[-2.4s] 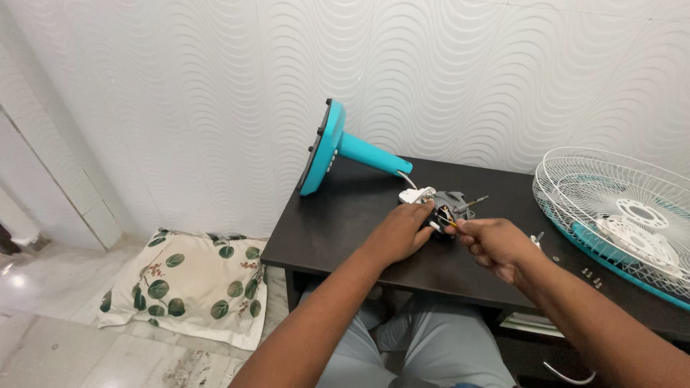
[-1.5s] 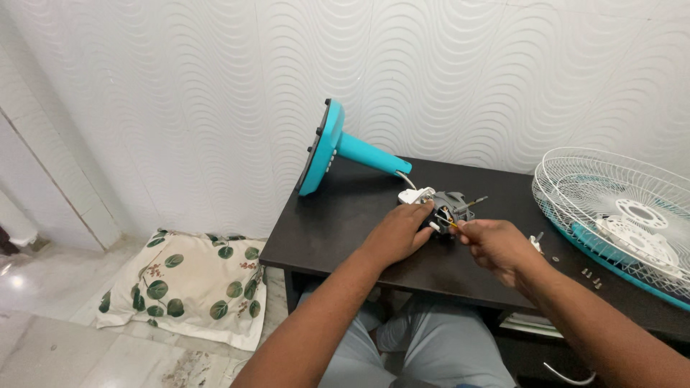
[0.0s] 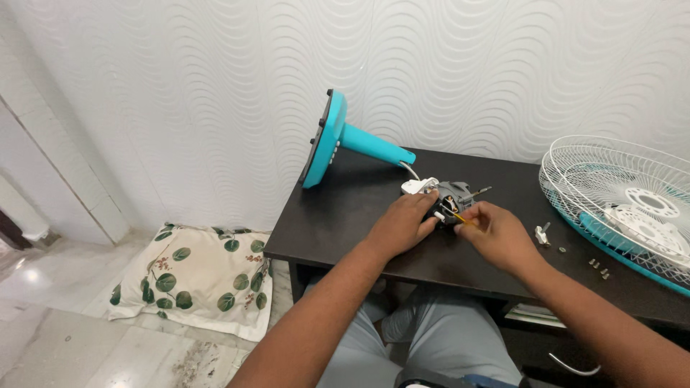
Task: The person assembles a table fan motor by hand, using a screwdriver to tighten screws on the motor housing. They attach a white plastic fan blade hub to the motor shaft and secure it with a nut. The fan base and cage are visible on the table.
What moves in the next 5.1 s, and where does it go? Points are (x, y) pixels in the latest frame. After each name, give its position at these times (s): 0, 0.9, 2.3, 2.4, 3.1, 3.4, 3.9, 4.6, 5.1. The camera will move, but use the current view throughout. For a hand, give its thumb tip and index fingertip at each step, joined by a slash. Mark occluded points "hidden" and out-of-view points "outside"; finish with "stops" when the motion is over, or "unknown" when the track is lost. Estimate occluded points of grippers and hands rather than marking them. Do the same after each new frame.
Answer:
yellow-handled screwdriver: (463, 219) (449, 246) (462, 247) (463, 247) (458, 244) (457, 244) (463, 246) stops
right hand: (458, 226)/(462, 220) (462, 250)/(457, 249) (458, 249)/(462, 237) (458, 250)/(463, 238) (463, 244)/(462, 240) (462, 241)/(470, 244) (463, 248)/(463, 245) (466, 246)/(466, 246) (469, 245)/(467, 249)

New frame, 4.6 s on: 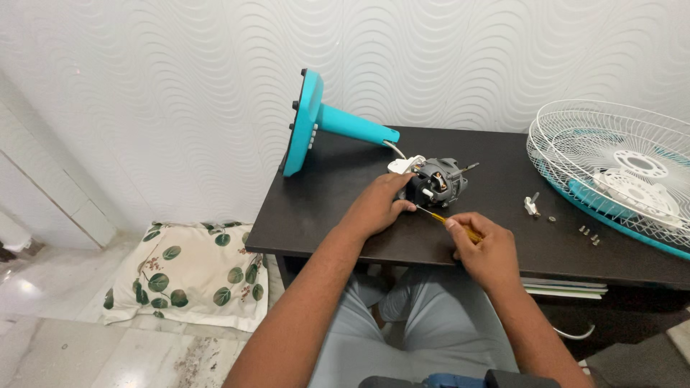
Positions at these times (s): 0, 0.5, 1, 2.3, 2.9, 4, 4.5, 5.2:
yellow-handled screwdriver: (447, 223) (447, 223) (450, 225) (449, 228) (446, 225) (457, 235) (457, 224) (456, 225)

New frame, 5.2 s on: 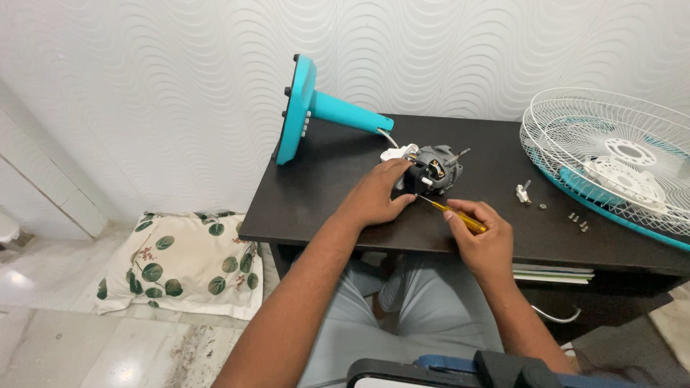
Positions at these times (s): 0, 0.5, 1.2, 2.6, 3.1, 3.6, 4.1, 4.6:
right hand: (449, 212)/(451, 204) (446, 214)/(447, 204) (445, 215)/(446, 207) (446, 215)/(445, 208) (445, 215)/(445, 209) (446, 214)/(445, 206) (441, 219)/(443, 208) (436, 220)/(441, 211)

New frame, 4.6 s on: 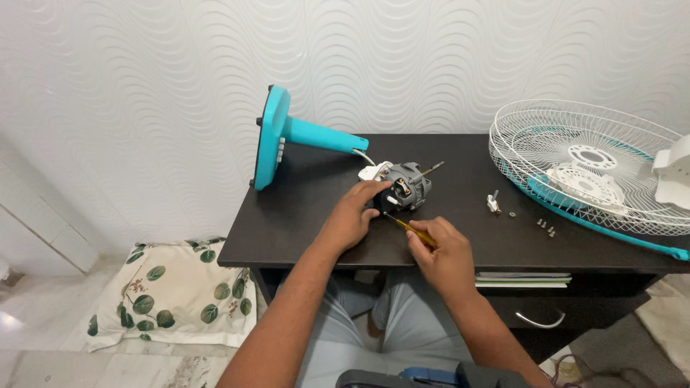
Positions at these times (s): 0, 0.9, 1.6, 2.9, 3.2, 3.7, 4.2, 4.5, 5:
right hand: (409, 233)/(413, 224) (408, 234)/(413, 227) (407, 229)/(409, 226) (405, 224)/(408, 228) (408, 222)/(402, 237) (406, 231)/(412, 226) (405, 230)/(408, 224) (407, 228)/(410, 228) (405, 225)/(407, 236)

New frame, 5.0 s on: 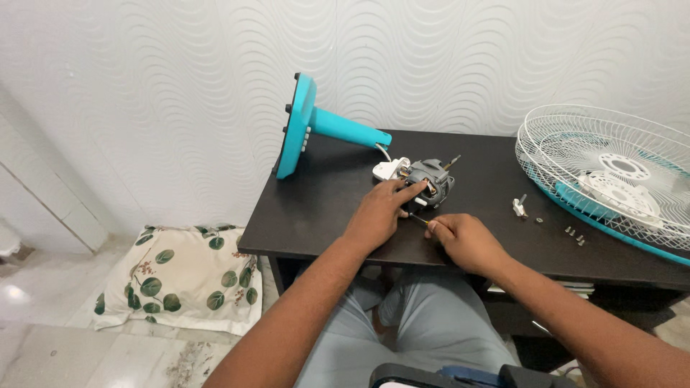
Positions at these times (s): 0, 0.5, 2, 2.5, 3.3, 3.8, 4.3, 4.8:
yellow-handled screwdriver: (427, 223) (435, 212) (457, 215) (456, 210) (448, 218) (449, 215) (458, 198) (449, 180)
left hand: (402, 210)/(425, 180) (405, 211)/(421, 177) (407, 208)/(399, 173) (420, 211)/(412, 184) (417, 208)/(406, 180) (409, 203)/(398, 171) (415, 209)/(400, 175) (418, 214)/(401, 181)
right hand: (431, 224)/(431, 235) (440, 215)/(431, 227) (464, 220)/(456, 211) (465, 217)/(457, 208) (458, 221)/(447, 214) (459, 222)/(448, 214) (455, 217)/(444, 206) (430, 205)/(435, 195)

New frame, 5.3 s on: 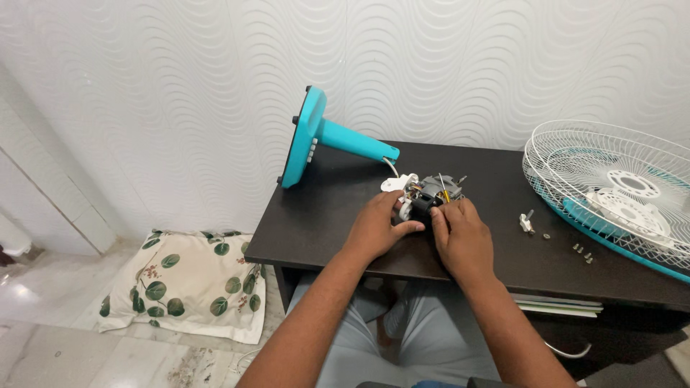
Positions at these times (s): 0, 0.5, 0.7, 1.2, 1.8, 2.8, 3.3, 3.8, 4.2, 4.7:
yellow-handled screwdriver: (446, 196) (453, 192) (449, 197) (449, 197) (458, 196) (456, 214) (451, 217) (435, 230) (439, 231) (440, 235)
left hand: (423, 229)/(403, 191) (423, 226)/(408, 194) (423, 226)/(407, 196) (423, 226)/(407, 203) (423, 226)/(405, 205) (408, 213)/(409, 182) (410, 214)/(409, 183) (406, 210)/(408, 183) stops
right hand: (433, 212)/(439, 213) (432, 215)/(438, 209) (434, 210)/(440, 213) (432, 214)/(438, 213) (435, 220)/(443, 206) (450, 214)/(458, 208) (450, 218)/(455, 212) (439, 229)/(442, 226) (442, 230)/(446, 230) (440, 234)/(444, 232)

